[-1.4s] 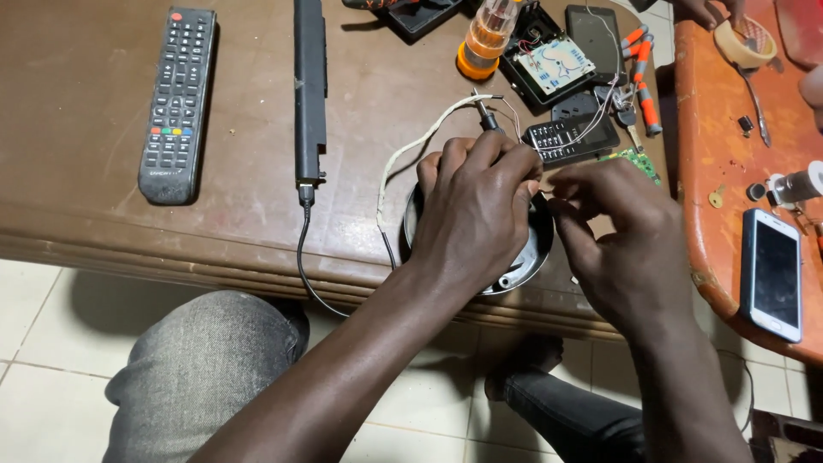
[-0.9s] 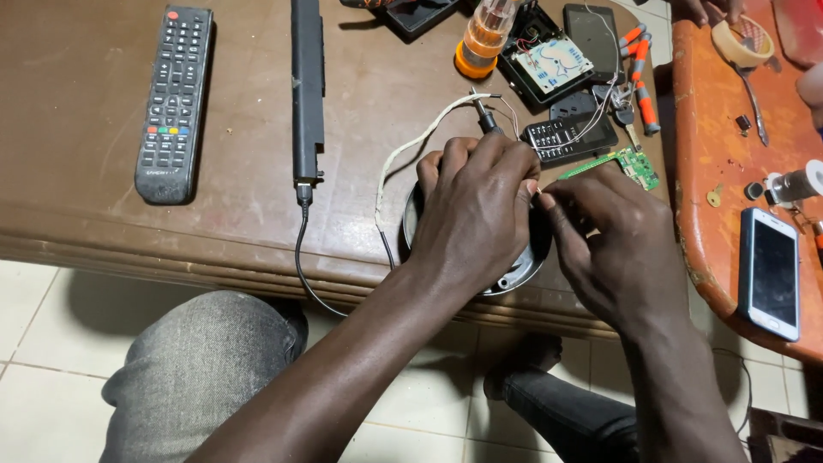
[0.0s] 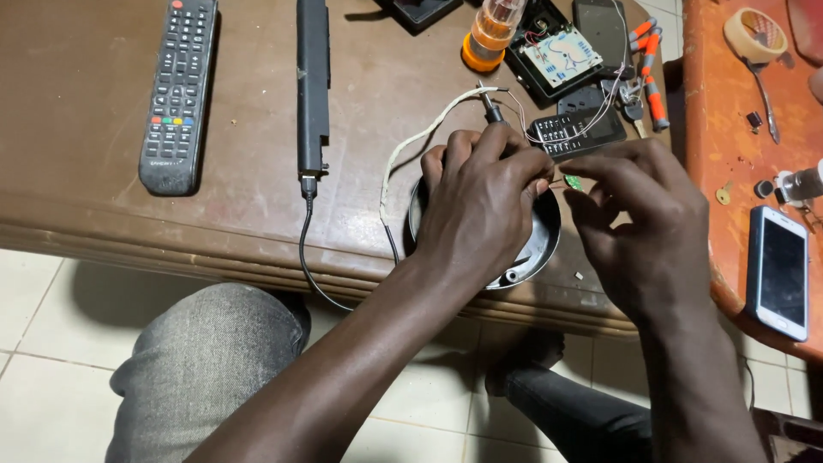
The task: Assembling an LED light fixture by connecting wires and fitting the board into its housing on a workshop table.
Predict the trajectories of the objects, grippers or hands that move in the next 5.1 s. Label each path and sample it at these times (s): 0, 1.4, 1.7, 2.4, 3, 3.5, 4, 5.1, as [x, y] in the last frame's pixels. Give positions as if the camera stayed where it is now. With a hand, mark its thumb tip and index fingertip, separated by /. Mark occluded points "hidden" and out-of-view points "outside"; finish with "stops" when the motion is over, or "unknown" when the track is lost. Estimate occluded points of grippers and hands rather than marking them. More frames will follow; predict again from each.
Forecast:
left hand: [532, 185]/[548, 175] [536, 186]/[541, 177] [532, 184]/[544, 174] [517, 184]/[536, 165] [526, 181]/[533, 174] [516, 184]/[528, 162] [516, 178]/[513, 146] [496, 172]/[499, 148]
right hand: [579, 190]/[566, 167] [557, 187]/[564, 195] [554, 181]/[564, 209] [541, 186]/[537, 174] [543, 174]/[548, 194] [533, 190]/[535, 175] [553, 177]/[552, 182] unknown

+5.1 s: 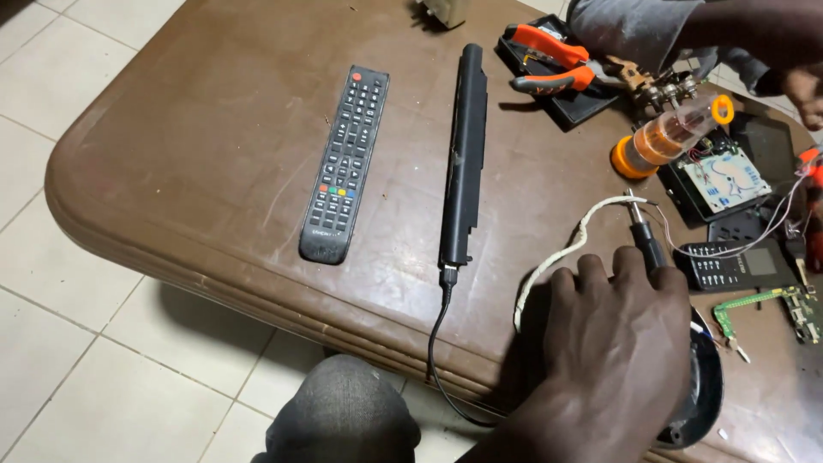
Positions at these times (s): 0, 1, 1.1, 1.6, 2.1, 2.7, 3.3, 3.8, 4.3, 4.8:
round black light housing with LED driver: [637, 367] [739, 363] [740, 376] outside outside outside outside stops
left hand: [662, 315]/[659, 280] [671, 323]/[655, 285] [663, 316]/[656, 284] [670, 290]/[691, 296] [761, 314]/[737, 342] [734, 330]/[713, 352] [725, 330]/[707, 353] [725, 333]/[708, 353] [737, 334]/[716, 356] [732, 334]/[715, 355]

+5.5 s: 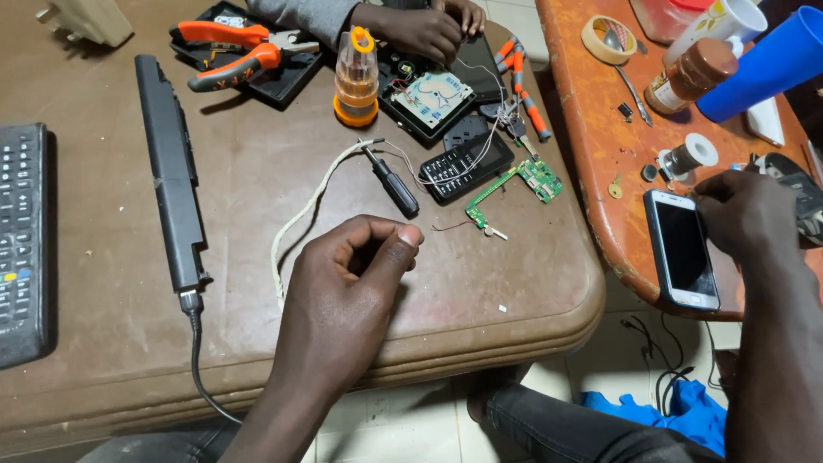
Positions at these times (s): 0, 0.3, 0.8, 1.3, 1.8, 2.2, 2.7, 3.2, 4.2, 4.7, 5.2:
small brass contact strips with thin wire: hidden hidden [450, 244] [393, 247] [388, 253] [394, 249] [422, 230] [436, 227] [435, 224] stops
left hand: [412, 229]/[417, 256] [411, 227]/[415, 254] [414, 251]/[419, 231] [380, 247]/[388, 223] [370, 235]/[366, 218] [377, 216]/[378, 220] [398, 226]/[398, 198] [418, 231]/[426, 218] [436, 232]/[435, 217] [435, 229]/[432, 211] [432, 228]/[431, 209]
right hand: [707, 198]/[700, 196] [716, 184]/[712, 191] [460, 252]/[455, 244] [412, 263]/[398, 240] [394, 280]/[397, 271] [399, 291]/[411, 302] [448, 243]/[444, 232] [452, 235]/[446, 222] [465, 222]/[464, 222] [477, 218]/[466, 218] [482, 210]/[476, 224]

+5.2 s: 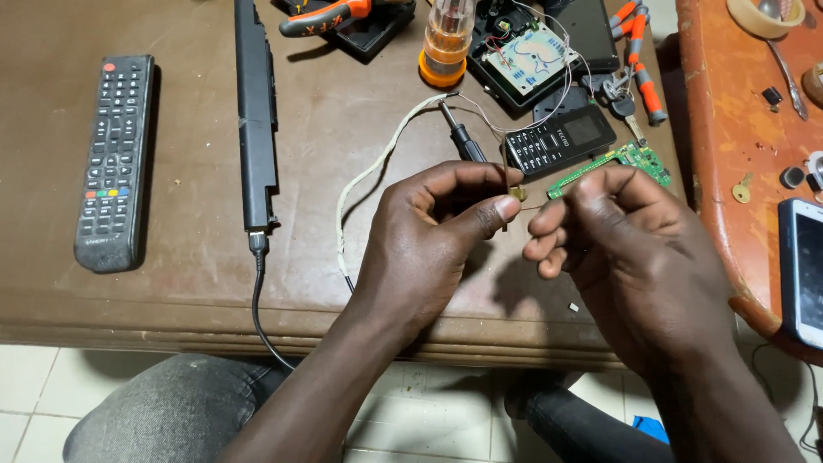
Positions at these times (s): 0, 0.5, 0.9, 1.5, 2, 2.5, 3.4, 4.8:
small brass contact strips with thin wire: [517, 193] [515, 193] [526, 215] [522, 206] [522, 203] [528, 203] [521, 202] [521, 200]
left hand: [517, 203]/[518, 182] [518, 206]/[524, 179] [515, 226]/[538, 197] [509, 212]/[516, 198] [523, 222]/[509, 184] [527, 226]/[523, 189] [527, 228]/[524, 190] [510, 199]/[512, 203]
right hand: [580, 190]/[569, 206] [555, 200]/[550, 195] [542, 206]/[542, 189] [544, 206]/[543, 209] [542, 211]/[544, 201] [547, 207]/[540, 206] [542, 208]/[532, 199] [538, 213]/[534, 201]

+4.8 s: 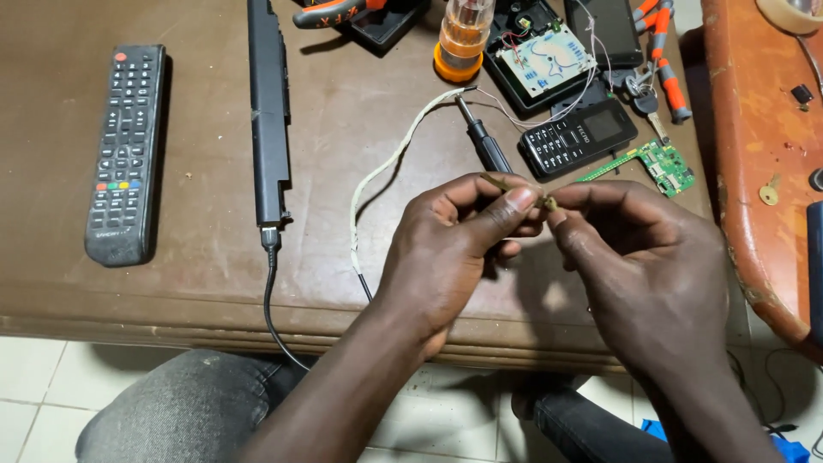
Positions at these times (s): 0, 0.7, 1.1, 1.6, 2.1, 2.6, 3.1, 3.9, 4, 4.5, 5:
small brass contact strips with thin wire: [541, 199] [536, 202] [530, 201] [530, 205] [518, 199] [514, 198] [519, 197] [519, 193] [519, 196] [522, 201] [523, 202]
left hand: [531, 197]/[532, 202] [530, 207]/[544, 203] [533, 201]/[538, 206] [534, 203]/[539, 210] [522, 203]/[531, 205] [523, 201]/[529, 204] [521, 193]/[524, 198] [519, 190]/[522, 194] [519, 191]/[523, 197] [530, 203]/[533, 206] [511, 187]/[512, 177]
right hand: [559, 213]/[554, 200] [544, 221]/[542, 213] outside [820, 216]/outside [541, 213]/[534, 198] [533, 211]/[532, 203] [797, 253]/outside [737, 200]/[809, 170] [651, 203]/[677, 174] [544, 222]/[539, 212] [545, 210]/[548, 191]

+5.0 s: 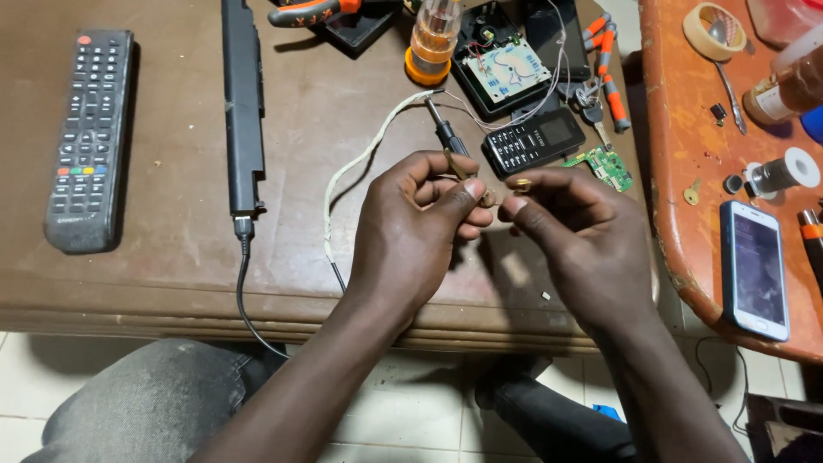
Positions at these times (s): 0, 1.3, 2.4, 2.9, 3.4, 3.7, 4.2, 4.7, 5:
small brass contact strips with thin wire: [489, 195] [495, 191] [484, 184] [497, 179] [483, 191] [483, 194] [477, 198] [475, 202] [465, 205]
left hand: [478, 182]/[479, 173] [496, 193]/[501, 186] [473, 193]/[485, 174] [475, 199]/[500, 173] [474, 180]/[486, 180] [473, 184]/[487, 187] [477, 201]/[488, 176] [469, 202]/[478, 192] [431, 222]/[444, 211]
right hand: [507, 203]/[510, 186] [506, 183]/[524, 173] [522, 179]/[526, 165] [521, 176]/[527, 165] [491, 194]/[498, 189] [490, 190]/[490, 187] [495, 200]/[490, 202] [492, 200]/[486, 194] [702, 200]/[717, 193]

